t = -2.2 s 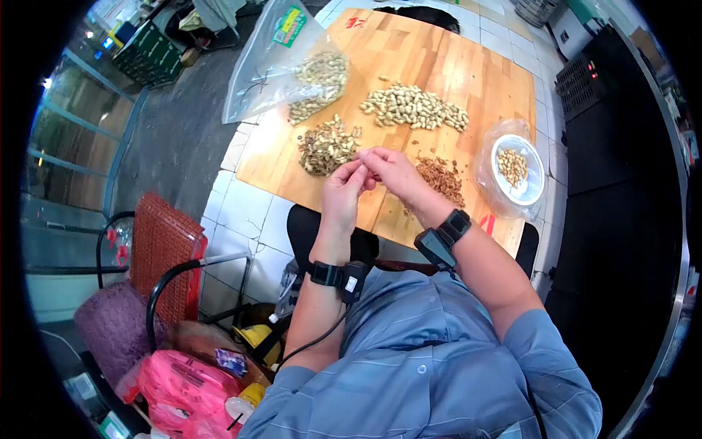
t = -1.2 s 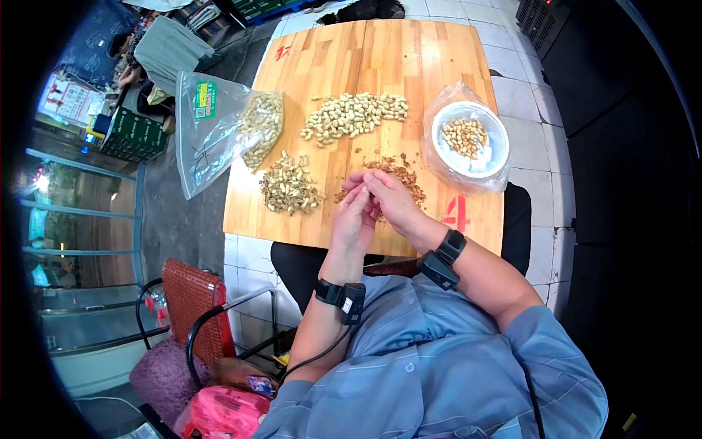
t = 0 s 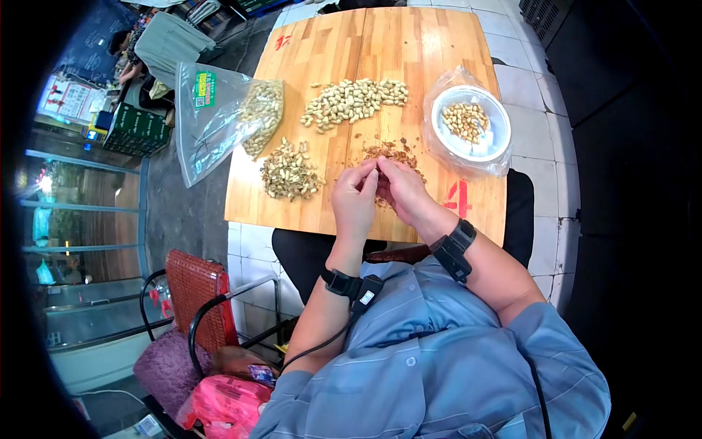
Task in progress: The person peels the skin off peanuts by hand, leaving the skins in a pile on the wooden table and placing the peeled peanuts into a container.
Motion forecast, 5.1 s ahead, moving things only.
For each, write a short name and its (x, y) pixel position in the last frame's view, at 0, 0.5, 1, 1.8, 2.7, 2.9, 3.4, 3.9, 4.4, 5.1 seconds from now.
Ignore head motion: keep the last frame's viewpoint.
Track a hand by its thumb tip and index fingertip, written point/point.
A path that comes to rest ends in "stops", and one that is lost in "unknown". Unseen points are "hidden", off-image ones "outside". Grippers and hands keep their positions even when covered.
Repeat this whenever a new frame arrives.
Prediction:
peanut: (377, 166) (371, 170) (369, 173) (368, 172) (367, 177) (365, 177) (368, 183) (369, 180) (370, 178) (375, 173)
left hand: (373, 173)/(374, 165) (366, 176)/(365, 168) (366, 179)/(365, 171) (367, 176)/(366, 170) (364, 180)/(362, 172) (364, 180)/(362, 173) (346, 178)/(344, 171) (276, 171)/(272, 168) (364, 175)/(370, 174) (371, 176)/(380, 174)
right hand: (384, 158)/(366, 164) (377, 167)/(362, 171) (373, 170)/(367, 174) (374, 170)/(367, 169) (372, 174)/(365, 174) (374, 173)/(367, 176) (376, 178)/(371, 173) (383, 165)/(377, 166) (377, 171)/(373, 170) (379, 170)/(378, 172)

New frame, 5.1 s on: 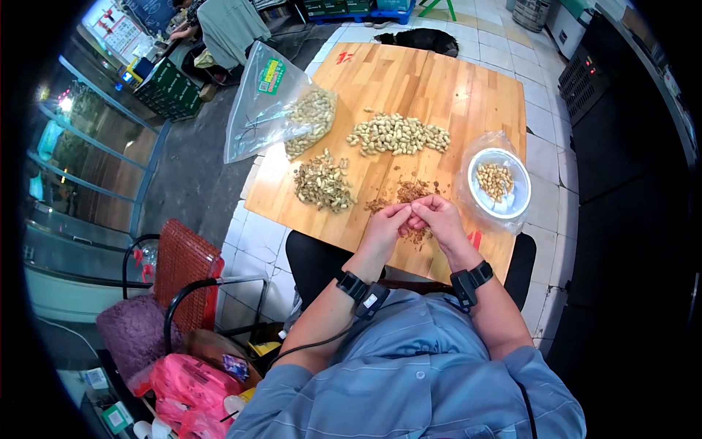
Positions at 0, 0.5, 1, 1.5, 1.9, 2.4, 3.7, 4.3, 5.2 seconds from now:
peanut: (411, 206) (404, 207) (391, 203) (401, 207) hidden hidden hidden hidden hidden
peanut: hidden hidden hidden hidden hidden (434, 149) (416, 185) (435, 195) hidden
left hand: (408, 207)/(414, 208) (402, 209)/(406, 210) (382, 202)/(387, 203) (397, 205)/(403, 210) (393, 210)/(401, 198) (384, 211)/(392, 201) (406, 187)/(411, 177) (433, 202)/(438, 189) (415, 206)/(422, 211)
right hand: (416, 205)/(414, 206) (408, 204)/(406, 207) (408, 205)/(408, 187) (406, 211)/(406, 206) (476, 182)/(477, 182) (440, 159)/(440, 151) (425, 184)/(421, 181) (443, 199)/(443, 193) (407, 199)/(394, 205)

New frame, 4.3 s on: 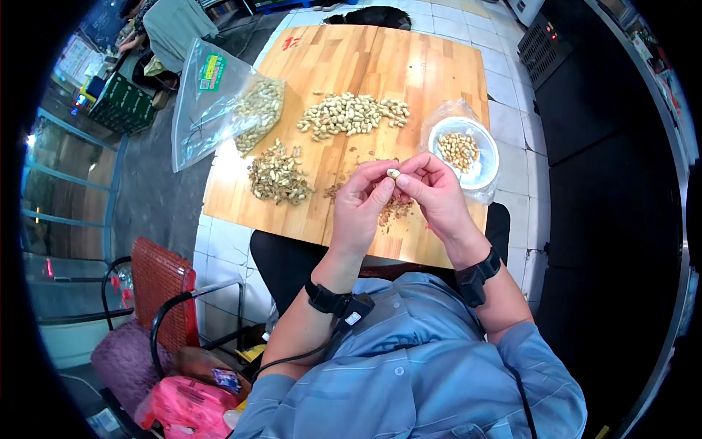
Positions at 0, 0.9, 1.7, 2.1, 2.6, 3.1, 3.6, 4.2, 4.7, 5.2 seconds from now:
peanut: (393, 173) hidden hidden hidden hidden hidden hidden (379, 188) (383, 184) (368, 190)
left hand: (391, 182)/(396, 167) (374, 188)/(383, 191) (378, 193)/(386, 194) (378, 195)/(387, 199) (377, 197)/(385, 199) (383, 196)/(387, 196) (375, 193)/(381, 195) (371, 186)/(378, 185) (372, 186)/(379, 184) (364, 190)/(369, 190)
right hand: (402, 177)/(402, 171) (363, 181)/(351, 189) (383, 179)/(364, 181) (368, 188)/(357, 194) (368, 190)/(359, 198) (388, 181)/(369, 189) (384, 182)/(365, 186) (387, 176)/(366, 175) (396, 175)/(376, 173) (374, 193)/(373, 192)

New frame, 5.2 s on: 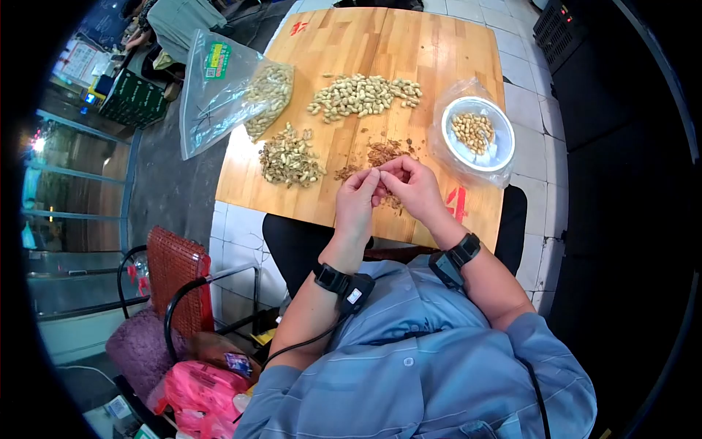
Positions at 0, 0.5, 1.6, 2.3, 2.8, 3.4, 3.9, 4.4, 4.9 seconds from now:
peanut: (378, 171) (370, 172) (333, 164) (356, 162) (344, 163) (331, 163) hidden hidden hidden
left hand: (374, 171)/(379, 171) (367, 175)/(372, 175) (330, 166)/(329, 162) (354, 167)/(353, 160) (344, 166)/(343, 160) (323, 164)/(326, 158) (292, 158)/(287, 149) (355, 160)/(383, 161) (358, 164)/(384, 159)
right hand: (384, 174)/(383, 173) (378, 175)/(379, 175) (340, 151)/(324, 160) (358, 151)/(343, 157) (357, 148)/(341, 158) (354, 162)/(344, 162) (369, 162)/(360, 162) (376, 173)/(370, 173) (373, 175)/(371, 180)

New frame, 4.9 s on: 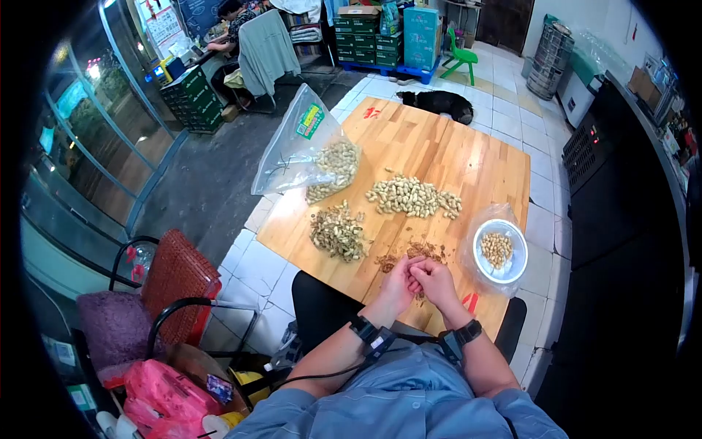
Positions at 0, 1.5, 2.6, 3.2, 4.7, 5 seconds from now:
peanut kernel: hidden hidden (419, 267) (483, 248) hidden hidden
left hand: (403, 256)/(424, 258) (423, 272)/(425, 268) (416, 271)/(416, 267) (482, 249)/(482, 245) (423, 269)/(425, 269) (421, 269)/(423, 269)
right hand: (413, 268)/(410, 272) (427, 269)/(416, 264) (423, 266)/(419, 273) (437, 278)/(430, 274) (432, 269)/(426, 269) (433, 271)/(426, 270)

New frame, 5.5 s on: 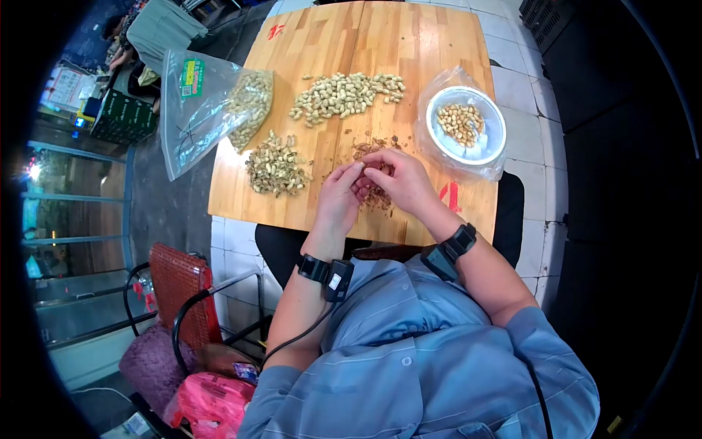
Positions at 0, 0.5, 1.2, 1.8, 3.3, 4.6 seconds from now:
peanut: hidden hidden hidden (340, 110) (366, 172) hidden
left hand: (357, 166)/(360, 164) (361, 168)/(364, 166) (339, 138)/(337, 135) (346, 114)/(339, 112) (363, 174)/(362, 167) (373, 171)/(383, 173)
right hand: (371, 171)/(369, 160) (371, 172)/(375, 169) (385, 169)/(382, 166) (390, 162)/(392, 164) (374, 168)/(372, 169) (366, 163)/(357, 160)

